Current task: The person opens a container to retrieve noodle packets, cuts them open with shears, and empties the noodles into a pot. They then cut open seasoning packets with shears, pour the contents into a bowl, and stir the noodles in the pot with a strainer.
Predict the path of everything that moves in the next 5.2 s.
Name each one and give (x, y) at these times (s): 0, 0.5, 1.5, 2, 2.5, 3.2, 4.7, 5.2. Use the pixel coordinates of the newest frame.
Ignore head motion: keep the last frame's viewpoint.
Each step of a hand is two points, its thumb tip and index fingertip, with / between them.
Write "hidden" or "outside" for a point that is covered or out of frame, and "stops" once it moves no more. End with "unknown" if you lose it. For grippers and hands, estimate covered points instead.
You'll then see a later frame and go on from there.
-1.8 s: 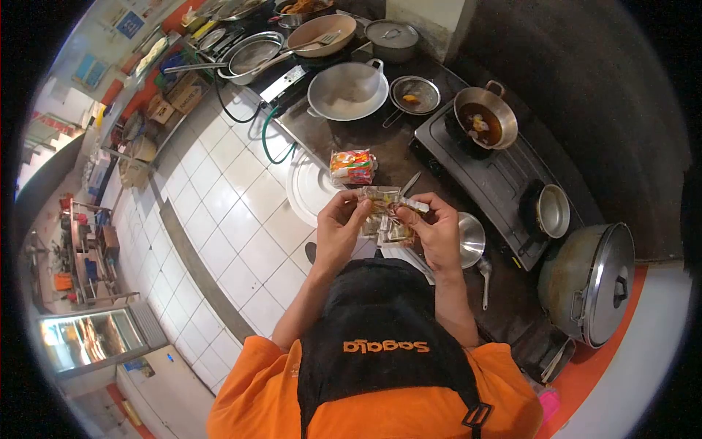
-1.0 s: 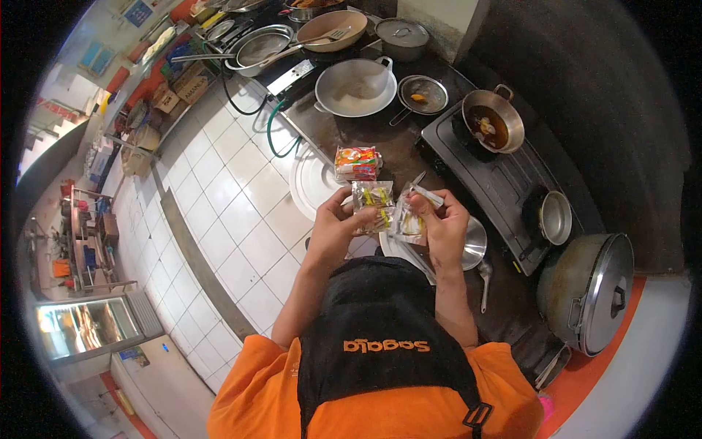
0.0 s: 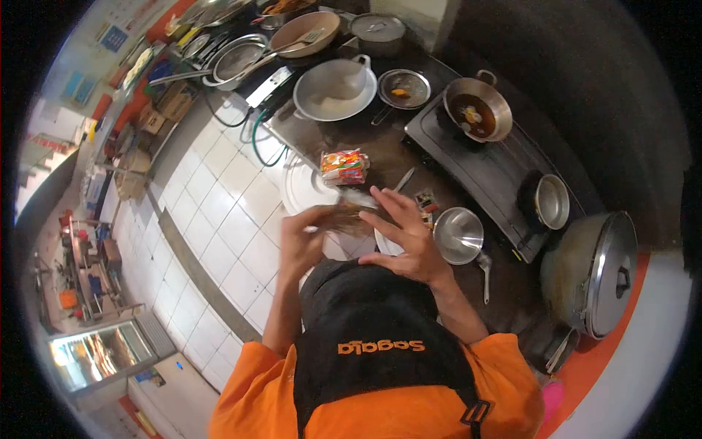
black-handled kitchen shears: (401, 183) (400, 188) (407, 206) (428, 207) (452, 190) (486, 228) (399, 208) (397, 200)
silver seasoning sachet: (346, 217) (276, 259) (337, 240) (359, 255) (382, 222) (414, 224) (385, 197) (447, 232)
left hand: (333, 221)/(337, 213) (272, 252)/(273, 256) (327, 247)/(332, 232) (341, 256)/(340, 235) (379, 221)/(375, 208) (418, 222)/(418, 213) (387, 195)/(388, 196) (452, 234)/(447, 223)
right hand: (372, 253)/(364, 220) (387, 206)/(391, 203) (385, 215)/(386, 207) (373, 235)/(389, 220) (406, 225)/(420, 214) (459, 248)/(471, 243) (394, 224)/(406, 227) (418, 242)/(426, 240)

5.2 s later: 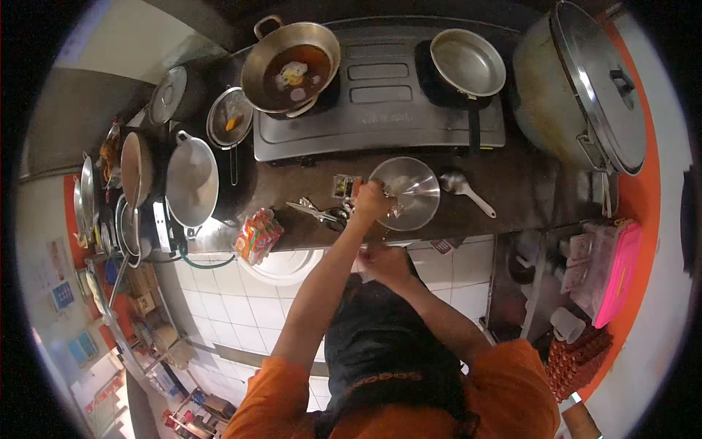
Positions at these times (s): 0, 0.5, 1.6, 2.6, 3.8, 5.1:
black-handled kitchen shears: (320, 214) (320, 214) (320, 214) (320, 214) (320, 214) (337, 288)
silver seasoning sachet: (388, 201) (401, 195) (406, 194) (407, 196) (302, 225) (302, 225)
silver seasoning sachet: (355, 210) (355, 210) (355, 210) (355, 210) (344, 217) (305, 314)
left hand: (395, 199)/(382, 192) (398, 192)/(384, 187) (390, 199)/(389, 199) (396, 199)/(395, 187) (320, 260)/(310, 249) (298, 324)/(298, 317)
right hand: (360, 255)/(368, 243) (418, 204)/(415, 192) (416, 198)/(415, 184) (414, 188)/(418, 185) (337, 220)/(342, 218) (343, 309)/(344, 294)

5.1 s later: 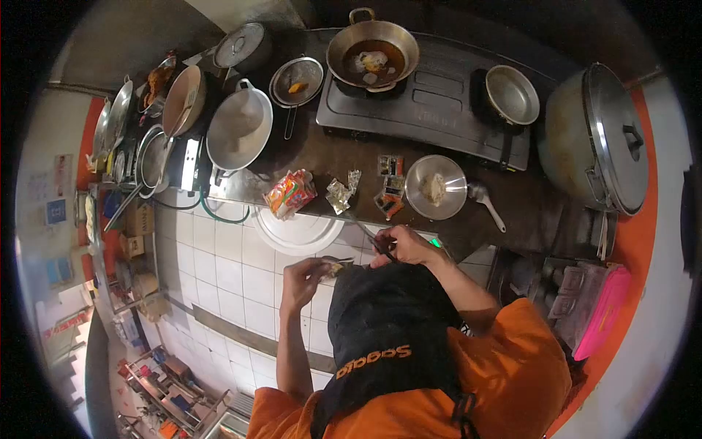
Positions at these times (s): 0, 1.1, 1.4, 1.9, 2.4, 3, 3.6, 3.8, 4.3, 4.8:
black-handled kitchen shears: (375, 240) (454, 190) (442, 229) (422, 248) (406, 232) (371, 204) (366, 193) stops
silver seasoning sachet: (332, 264) (383, 235) (360, 220) (363, 228) (359, 211) (349, 206) (440, 185) (437, 187) (436, 186) (437, 179)
left hand: (326, 269)/(327, 264) (397, 240)/(395, 222) (371, 231)/(366, 221) (376, 243)/(374, 234) (374, 228)/(370, 222) (360, 202)/(361, 204) (427, 186)/(423, 180) (428, 187)/(426, 180) (425, 189)/(427, 176) (421, 187)/(414, 170)
right hand: (376, 261)/(379, 249) (412, 239)/(424, 223) (434, 285)/(453, 248) (428, 288)/(452, 260) (408, 259)/(432, 246) (374, 216)/(384, 213) (442, 196)/(448, 180) (443, 191)/(443, 177) (443, 194)/(443, 183) (445, 186)/(444, 178)

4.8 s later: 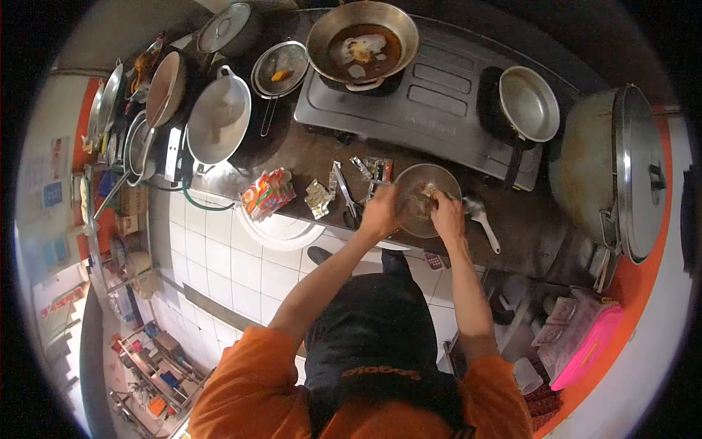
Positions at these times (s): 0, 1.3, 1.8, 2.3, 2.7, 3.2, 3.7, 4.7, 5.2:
silver seasoning sachet: (428, 193) (372, 194) (299, 198) stops
clear orange-and-black sauce sachet: (378, 170) (378, 170) (377, 175) (375, 180) (356, 192) (304, 231) (277, 237) (227, 273) (218, 289)
clear orange-and-black sauce sachet: hidden hidden hidden hidden hidden (264, 264) (221, 263) (216, 295) (213, 302)
left hand: (406, 204)/(400, 184) (285, 340)/(286, 339) (281, 339)/(280, 336) (282, 323)/(280, 318) (283, 299)/(277, 285) (254, 267)/(268, 270) (220, 277)/(234, 256) (209, 299)/(210, 269) (204, 304)/(207, 275)
right hand: (435, 203)/(435, 194) (378, 186)/(383, 182) (370, 169)/(374, 160) (375, 195)/(369, 164) (353, 202)/(358, 189) (282, 249)/(294, 204) (268, 283)/(277, 247) (214, 323)/(206, 293) (209, 328)/(220, 293)

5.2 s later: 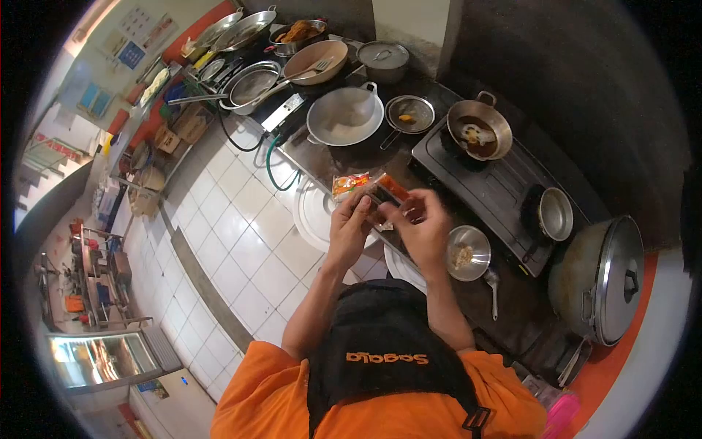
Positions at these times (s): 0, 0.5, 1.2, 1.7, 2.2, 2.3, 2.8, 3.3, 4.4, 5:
black-handled kitchen shears: (413, 225) (413, 225) (413, 225) (412, 225) (460, 221) (472, 210) (487, 216) (482, 245) (479, 240) (476, 236)
clear orange-and-black sauce sachet: (388, 194) (387, 213) (359, 221) (351, 204) (405, 219) (418, 219) (434, 218) (440, 225) stops
clear orange-and-black sauce sachet: (384, 198) (385, 214) (358, 222) (350, 204) (403, 219) (416, 219) (432, 219) (439, 226) stops
left hand: (365, 198)/(375, 185) (376, 209)/(385, 198) (360, 218)/(364, 216) (353, 200)/(356, 198) (403, 212)/(403, 211) (418, 216)/(417, 215) (435, 217)/(438, 213) (445, 225)/(449, 218) stops
right hand: (388, 205)/(403, 193) (398, 201)/(398, 194) (384, 217)/(383, 208) (407, 241)/(415, 239) (435, 226)/(444, 221) (440, 222)/(452, 215) (457, 228)/(475, 227) (472, 274)/(502, 249) (475, 266)/(505, 248) (472, 257)/(500, 244)

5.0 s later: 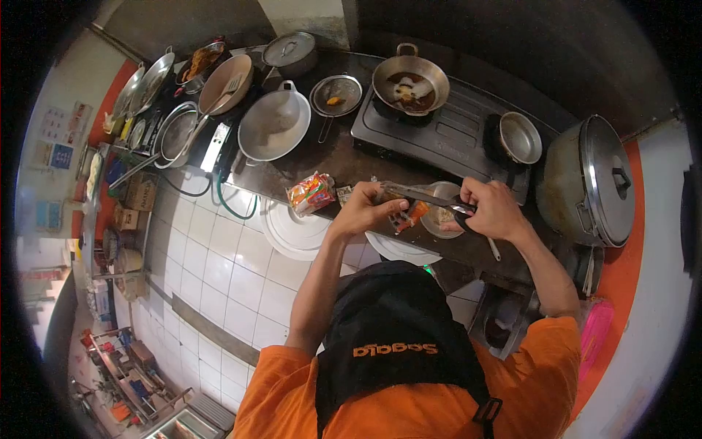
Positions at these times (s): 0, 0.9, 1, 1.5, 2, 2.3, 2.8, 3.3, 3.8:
black-handled kitchen shears: (444, 203) (399, 177) (393, 178) (379, 204) stops
clear orange-and-black sauce sachet: (400, 210) (345, 199) (346, 197) (423, 203) (444, 215) (445, 215) (447, 212) (446, 221) (442, 220)
clear orange-and-black sauce sachet: (399, 212) (344, 201) (345, 199) (422, 204) (443, 215) (444, 216) (446, 214) (446, 222) (441, 220)
left hand: (405, 207)/(407, 202) (351, 196)/(354, 190) (345, 197)/(346, 192) (425, 208)/(426, 207) (439, 220)/(441, 219) (441, 220)/(443, 220) (442, 217)/(445, 217) (444, 216)/(448, 219) (445, 212)/(449, 214)
right hand: (448, 228)/(473, 202) (399, 193)/(420, 174) (398, 193)/(414, 176) (393, 225)/(394, 220) (454, 223)/(456, 222) (456, 223)/(457, 216) (460, 219)/(462, 214) (455, 222)/(455, 222) (445, 222)/(444, 219)

